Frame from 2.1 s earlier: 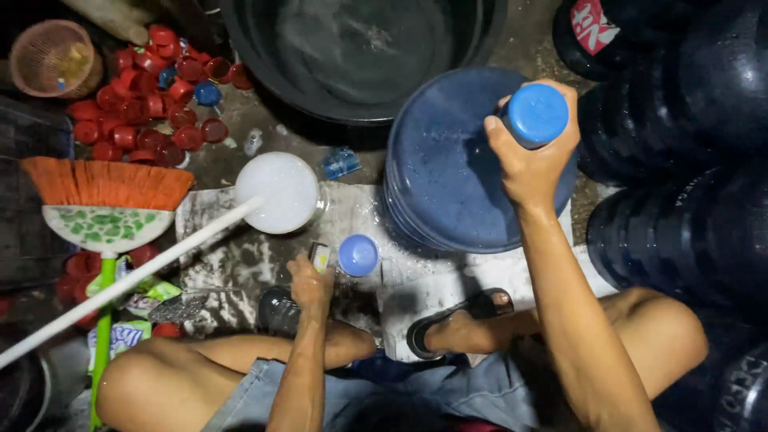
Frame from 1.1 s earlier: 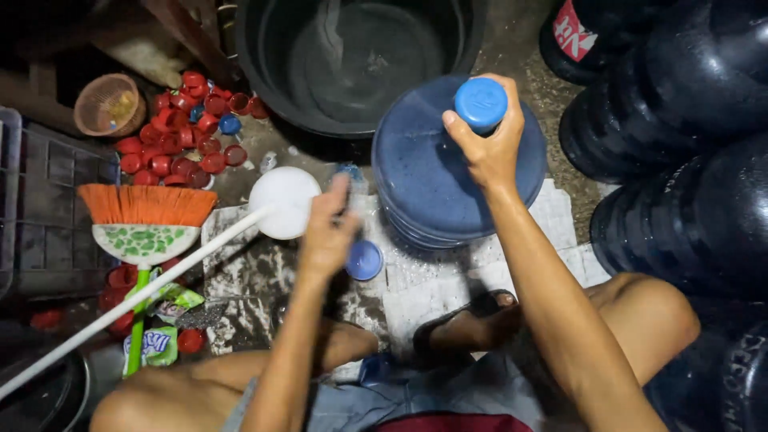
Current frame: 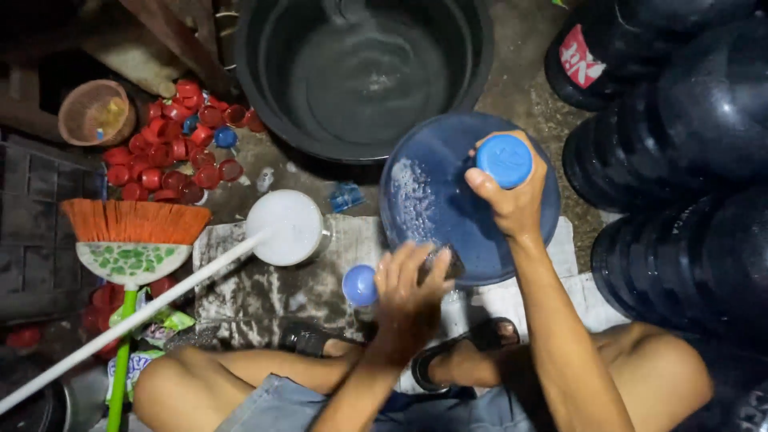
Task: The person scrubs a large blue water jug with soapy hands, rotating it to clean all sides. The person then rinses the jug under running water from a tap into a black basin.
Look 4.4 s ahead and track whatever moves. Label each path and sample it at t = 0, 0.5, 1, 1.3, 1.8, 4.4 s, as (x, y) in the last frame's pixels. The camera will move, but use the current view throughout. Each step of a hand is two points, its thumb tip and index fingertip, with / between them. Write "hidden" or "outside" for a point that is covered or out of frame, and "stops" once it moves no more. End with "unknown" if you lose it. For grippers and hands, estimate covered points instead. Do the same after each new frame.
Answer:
large blue water jug: (466, 200) (464, 204) (471, 204) (468, 210) (466, 231) (461, 226)
small soapy sponge: (439, 263) (390, 228) (436, 232) (406, 229) (436, 271) (441, 284)
left hand: (453, 281)/(449, 253) (424, 238)/(415, 214) (460, 251)/(470, 215) (422, 232)/(400, 201) (457, 286)/(465, 254) (466, 293)/(476, 269)
right hand: (464, 172)/(481, 147) (466, 171)/(480, 147) (470, 176)/(476, 145) (465, 169)/(477, 147) (448, 199)/(464, 162) (459, 184)/(478, 153)

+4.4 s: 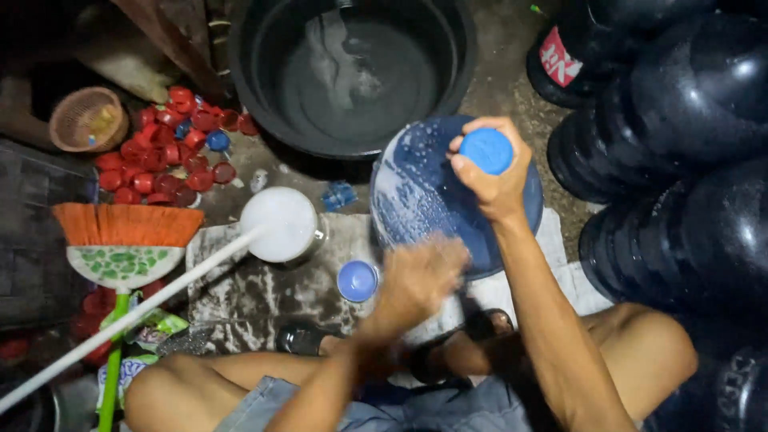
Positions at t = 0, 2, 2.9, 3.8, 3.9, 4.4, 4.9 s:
large blue water jug: (451, 198) (446, 178) (452, 204) (457, 176) (460, 179) (457, 187) (459, 200)
small soapy sponge: (434, 258) (364, 176) (380, 193) (431, 215) (440, 220) (407, 163) (377, 185)
left hand: (458, 265)/(467, 242) (362, 167)/(347, 148) (386, 192)/(363, 154) (449, 228)/(443, 186) (464, 237)/(465, 196) (433, 185)/(431, 148) (382, 193)/(363, 161)
right hand: (448, 156)/(465, 128) (470, 133)/(463, 122) (444, 142)/(476, 129) (459, 146)/(486, 125) (476, 146)/(484, 126) (462, 156)/(479, 128) (453, 160)/(471, 132)

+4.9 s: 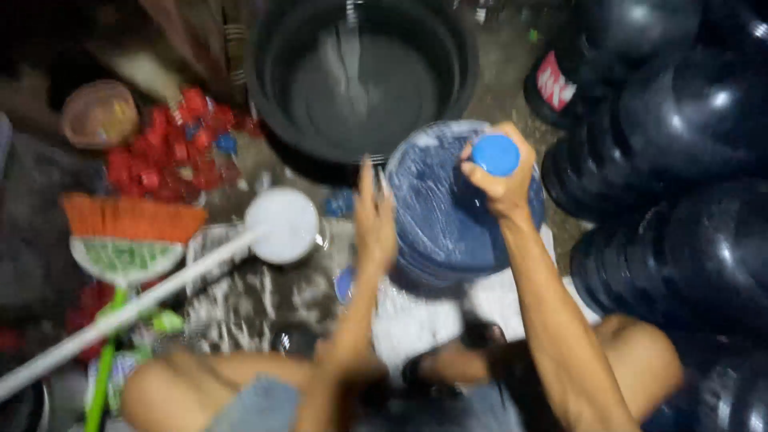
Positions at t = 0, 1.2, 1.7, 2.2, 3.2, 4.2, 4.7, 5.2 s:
large blue water jug: (456, 206) (447, 206) (436, 186) (441, 193) (419, 234) (453, 193) (437, 205) (420, 226)
small soapy sponge: (379, 190) (382, 179) (421, 212) (414, 269) (331, 225) (300, 211) (289, 225) (416, 183)
left hand: (384, 197)/(368, 166) (398, 187)/(369, 154) (448, 230)/(443, 190) (418, 252)/(387, 226) (336, 216)/(316, 186) (316, 214)/(304, 199) (301, 223)/(289, 216) (436, 195)/(422, 167)
right hand: (453, 168)/(470, 144) (445, 141)/(486, 129) (432, 162)/(452, 139) (438, 153)/(449, 144) (385, 230)/(397, 186) (525, 80)/(545, 87) (473, 154)/(482, 129) (560, 179)/(556, 182)

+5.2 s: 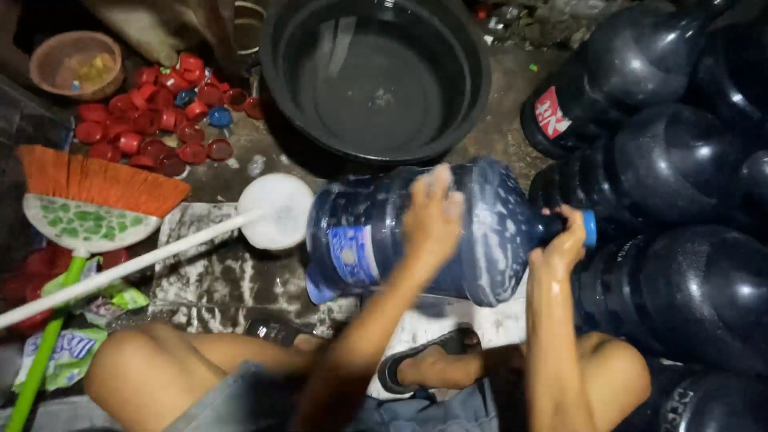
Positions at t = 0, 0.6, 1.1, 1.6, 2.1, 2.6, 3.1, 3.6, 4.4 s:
large blue water jug: (426, 234) (434, 241) (430, 243) (448, 256) (441, 257) (442, 253) (444, 247) (446, 243) (444, 253)
small soapy sponge: (442, 192) (421, 229) (390, 236) (414, 190) (410, 176) (421, 228) (405, 230) (430, 258) (436, 247)
left hand: (459, 206)/(450, 177) (437, 242)/(435, 228) (416, 243)/(398, 217) (434, 203)/(434, 181) (440, 192)/(441, 178) (438, 241)/(432, 206) (434, 242)/(426, 208) (443, 274)/(435, 245) (430, 246)/(426, 215)
right hand: (569, 207)/(563, 210) (560, 238)/(554, 251) (559, 246)/(551, 251) (573, 277)/(587, 268) (557, 286)/(574, 267) (566, 279)/(579, 263) (577, 265)/(585, 262) (574, 264)/(582, 263) (562, 278)/(571, 267)

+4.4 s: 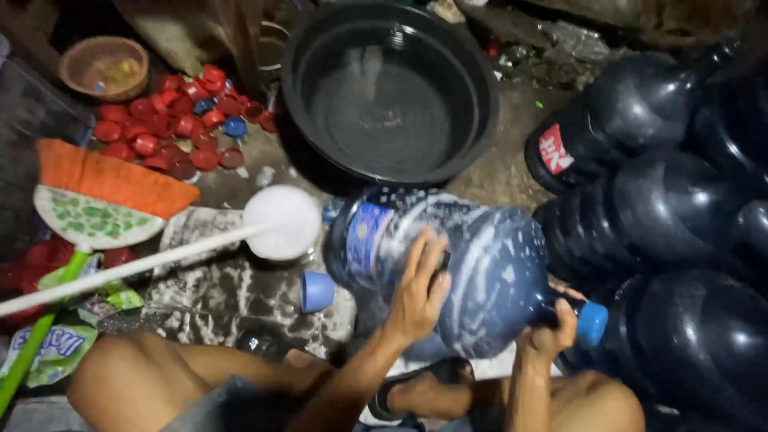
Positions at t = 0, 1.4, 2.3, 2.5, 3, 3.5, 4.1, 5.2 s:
large blue water jug: (444, 270) (454, 258) (447, 275) (450, 278) (441, 277) (434, 280) (444, 273) (463, 270)
small soapy sponge: (438, 263) (404, 278) (437, 213) (421, 195) (416, 198) (485, 192) (466, 226) (395, 228)
left hand: (431, 262)/(430, 231) (421, 290)/(403, 269) (444, 224)/(442, 195) (445, 203)/(446, 179) (436, 210)/(446, 191) (494, 216)/(503, 173) (472, 241)/(473, 198) (403, 228)/(400, 197)
right hand: (560, 303)/(569, 293) (573, 282)/(570, 280) (559, 311)/(575, 292) (560, 310)/(574, 291) (551, 310)/(564, 290) (548, 308)/(558, 286) (562, 299)/(571, 285) (585, 280)/(586, 280)

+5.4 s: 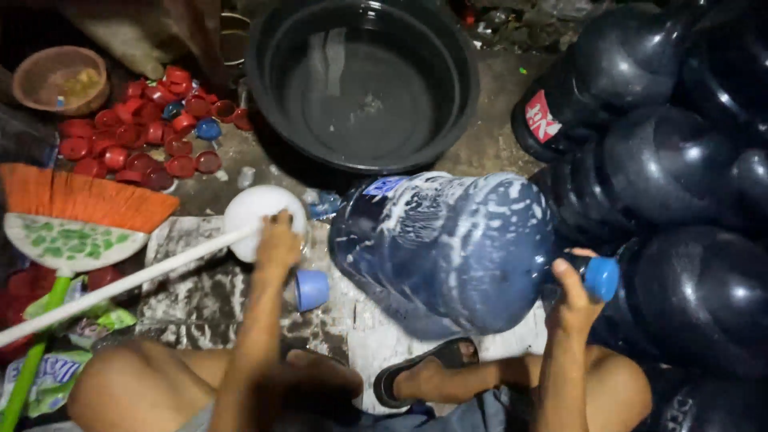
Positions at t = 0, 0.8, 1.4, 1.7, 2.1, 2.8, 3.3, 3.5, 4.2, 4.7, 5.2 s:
large blue water jug: (450, 250) (423, 255) (435, 259) (427, 264) (439, 265) (435, 280) (436, 267) (438, 268) (431, 262) (447, 260) (445, 264)
small soapy sponge: (281, 221) (424, 200) (437, 218) (408, 197) (379, 254) (336, 216) (341, 222) (384, 244) (324, 233) (323, 269) (343, 209)
left hand: (301, 235)/(292, 211) (435, 213)/(432, 192) (442, 228)/(441, 202) (418, 209)/(411, 192) (390, 261)/(390, 238) (351, 231)/(354, 215) (364, 243)/(357, 218) (379, 252)/(381, 227) (341, 242)/(320, 206) (339, 269)/(311, 245) (355, 211)/(345, 189)
right hand: (556, 261)/(575, 252) (555, 237)/(563, 238) (562, 255)/(558, 257) (558, 274)/(567, 274) (565, 283)/(572, 283) (562, 295)/(567, 284) (564, 286)/(568, 283) (566, 288)/(571, 284) (565, 257)/(557, 260) (581, 267)/(571, 266) (565, 276)/(568, 277)

